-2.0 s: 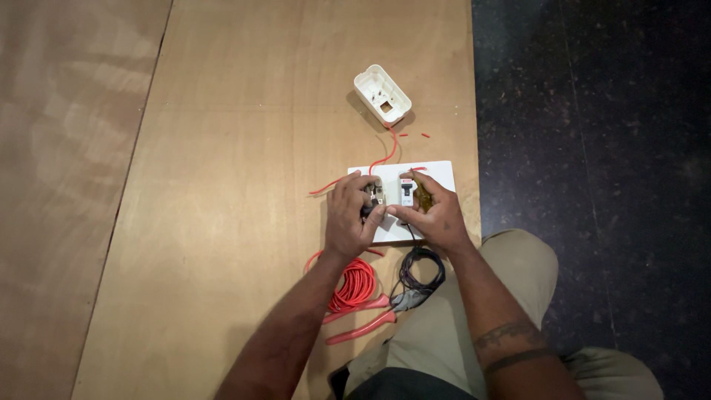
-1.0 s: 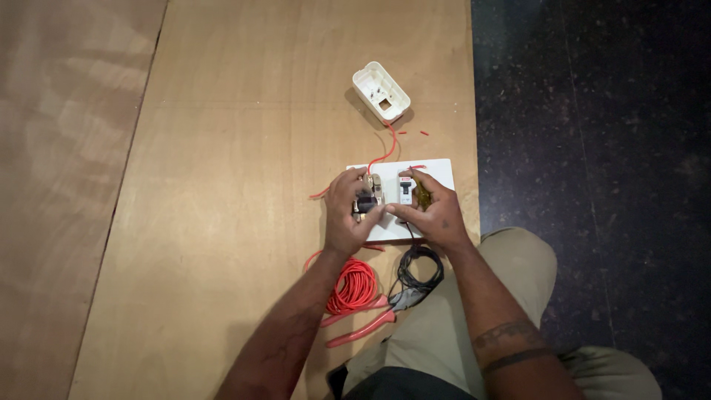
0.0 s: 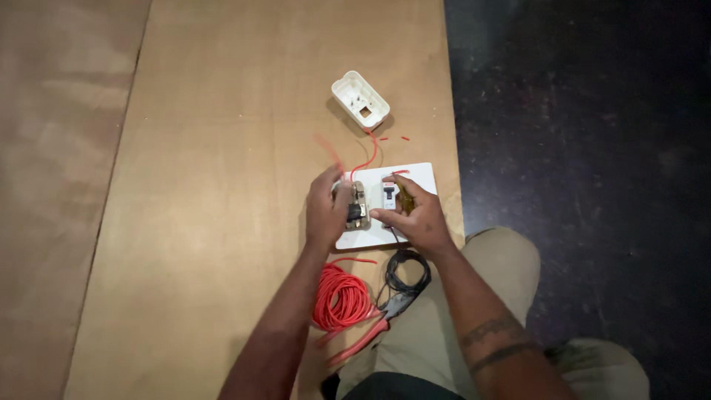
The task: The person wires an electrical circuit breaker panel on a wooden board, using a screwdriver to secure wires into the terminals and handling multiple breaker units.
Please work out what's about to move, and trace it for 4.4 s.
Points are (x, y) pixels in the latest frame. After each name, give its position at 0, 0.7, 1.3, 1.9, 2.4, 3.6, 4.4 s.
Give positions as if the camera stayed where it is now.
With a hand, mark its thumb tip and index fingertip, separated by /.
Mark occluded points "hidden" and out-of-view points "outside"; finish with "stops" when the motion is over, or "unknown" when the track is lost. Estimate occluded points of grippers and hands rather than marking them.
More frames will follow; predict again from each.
white switch cover with red window: (360, 100) (360, 100) (360, 100) (360, 100) (360, 100) (356, 124) (339, 204)
yellow-handled screwdriver: (404, 199) (408, 201) (412, 203) (418, 201) (416, 200) (431, 193) (385, 235)
short red wire lead: (331, 153) (362, 161) (367, 151) (366, 150) (365, 148) (347, 158) (347, 158)
left hand: (345, 182)/(338, 167) (363, 174)/(342, 160) (370, 151)/(357, 165) (370, 158)/(359, 163) (366, 160)/(357, 168) (309, 105)/(316, 109) (295, 212)/(319, 191)
right hand: (373, 215)/(383, 184) (376, 217)/(386, 186) (383, 213)/(393, 185) (388, 210)/(400, 180) (389, 213)/(402, 176) (415, 186)/(410, 182) (360, 222)/(373, 198)

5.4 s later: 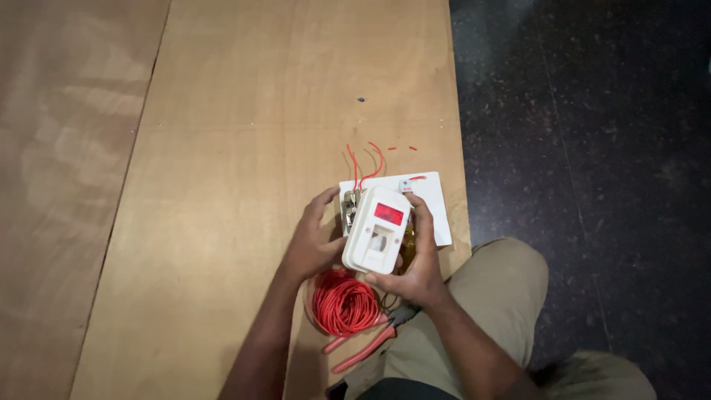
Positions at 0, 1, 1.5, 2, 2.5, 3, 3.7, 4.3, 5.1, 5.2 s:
white switch cover with red window: (377, 231) (344, 263) (345, 260) (360, 246) (353, 243) (357, 218) (354, 216) stops
yellow-handled screwdriver: (409, 239) (376, 258) (379, 258) (392, 249) (385, 249) (389, 248) (380, 247) stops
left hand: (354, 236)/(335, 189) (353, 177)/(345, 171) (356, 177)/(342, 184) (362, 181)/(349, 181) (331, 287)/(340, 199) (355, 256)/(335, 181) (367, 251)/(342, 187) stops
right hand: (367, 277)/(408, 192) (354, 314)/(358, 221) (354, 309)/(359, 217) (359, 296)/(380, 209) (350, 287)/(372, 203) (363, 257)/(378, 204) (368, 246)/(369, 212) stops

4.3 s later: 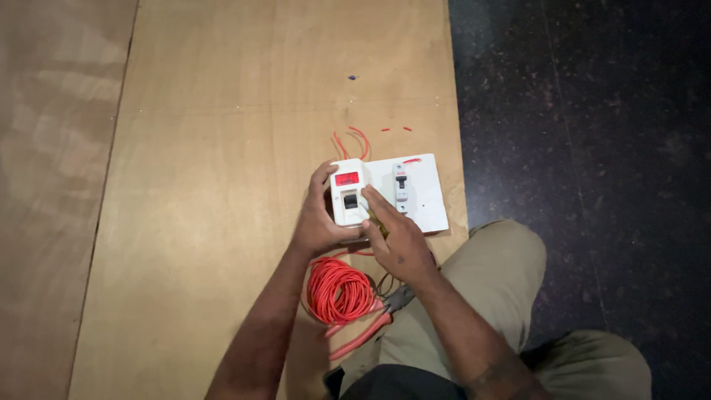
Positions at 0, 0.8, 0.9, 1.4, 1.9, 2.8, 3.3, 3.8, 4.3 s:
yellow-handled screwdriver: (377, 223) (380, 224) (378, 225) (377, 221) (377, 223) (366, 220) (357, 225) (387, 225) (391, 194)
left hand: (367, 231)/(334, 164) (367, 225)/(337, 162) (367, 226)/(337, 162) (368, 223)/(337, 160) (367, 224)/(336, 164) (373, 215)/(322, 162) (365, 200)/(323, 171) (381, 215)/(322, 172) (382, 212)/(324, 173)
right hand: (367, 223)/(366, 189) (367, 223)/(367, 187) (366, 222)/(366, 189) (367, 222)/(373, 188) (366, 223)/(370, 189) (361, 225)/(365, 191) (360, 235)/(368, 194) (387, 234)/(375, 212) (379, 201)/(381, 190)

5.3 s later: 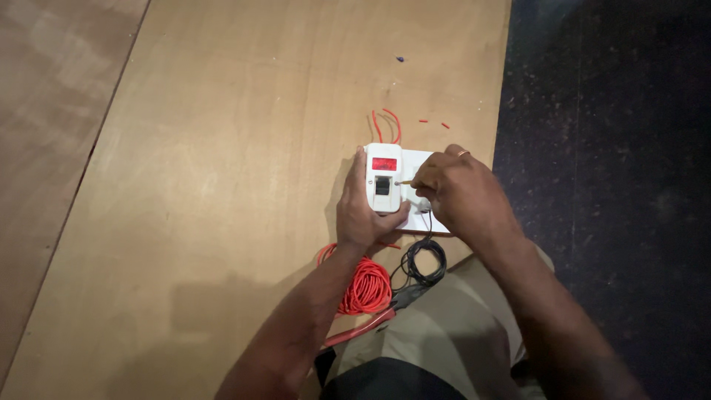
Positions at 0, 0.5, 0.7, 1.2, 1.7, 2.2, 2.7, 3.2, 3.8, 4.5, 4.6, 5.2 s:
white switch cover with red window: (383, 178) (384, 179) (382, 179) (383, 180) (384, 181) (384, 182) (385, 181) (383, 180) (386, 180) (380, 183) (380, 183) (370, 197)
yellow-handled screwdriver: (416, 182) (420, 170) (422, 165) (419, 166) (414, 169) (412, 171) (409, 168) (412, 163) (410, 175) (398, 186) hidden hidden
left hand: (407, 204)/(356, 151) (407, 206)/(357, 150) (406, 212)/(356, 152) (405, 212)/(371, 157) (406, 211)/(372, 157) (405, 212)/(375, 157) (407, 211)/(377, 156) (407, 209)/(376, 156) (407, 207)/(376, 155) (402, 213)/(373, 158) (401, 214)/(373, 158) (398, 214)/(378, 164)
right hand: (425, 189)/(417, 185) (406, 181)/(417, 150) (404, 169)/(421, 139) (403, 173)/(416, 143) (393, 175)/(401, 142) (396, 178)/(407, 134) (402, 174)/(406, 143) (401, 166)/(410, 140) (401, 162)/(418, 155) (405, 192)/(408, 170) (406, 177)/(403, 168) (387, 183)/(389, 185)

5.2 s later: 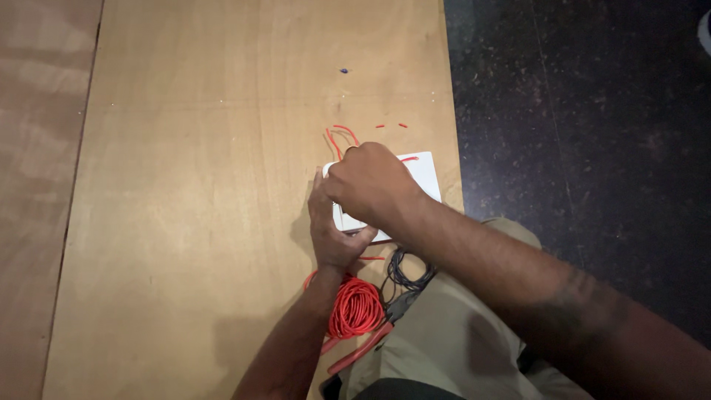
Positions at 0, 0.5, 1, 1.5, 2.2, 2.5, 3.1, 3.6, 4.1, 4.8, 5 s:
white switch cover with red window: (340, 211) (341, 212) (340, 206) (346, 219) (342, 201) (340, 208) (339, 218) (345, 199) (349, 199) stops
left hand: (373, 220)/(339, 178) (375, 222)/(338, 177) (378, 223)/(323, 175) (377, 223)/(321, 173) (381, 220)/(322, 172) (377, 221)/(331, 174) (384, 221)/(319, 176) stops
right hand: (352, 195)/(355, 195) (351, 197)/(353, 194) (357, 201)/(366, 197) (352, 198)/(361, 200) (370, 198)/(376, 201) (365, 196)/(363, 191) (352, 193)/(360, 189) (366, 186)/(367, 183) (377, 196)/(378, 199) (387, 191)/(391, 192) (380, 197)/(374, 179)

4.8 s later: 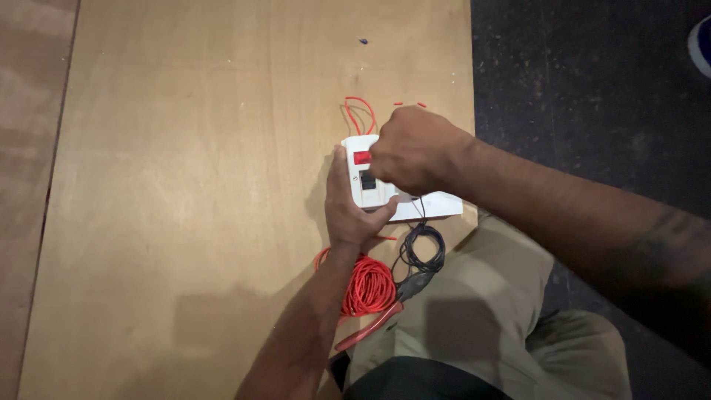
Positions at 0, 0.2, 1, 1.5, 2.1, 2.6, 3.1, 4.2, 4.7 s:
yellow-handled screwdriver: hidden hidden (382, 175) hidden hidden hidden hidden hidden (363, 173)
left hand: (393, 199)/(336, 148) (394, 199)/(337, 149) (394, 201)/(351, 147) (392, 202)/(349, 147) (393, 200)/(349, 146) (394, 201)/(350, 147) (394, 200)/(348, 146) stops
right hand: (404, 168)/(407, 170) (396, 174)/(390, 155) (401, 169)/(397, 161) (382, 172)/(381, 160) (390, 175)/(389, 162) (398, 171)/(406, 174) (394, 170)/(401, 168) (399, 177)/(402, 164) (378, 173)/(378, 168)

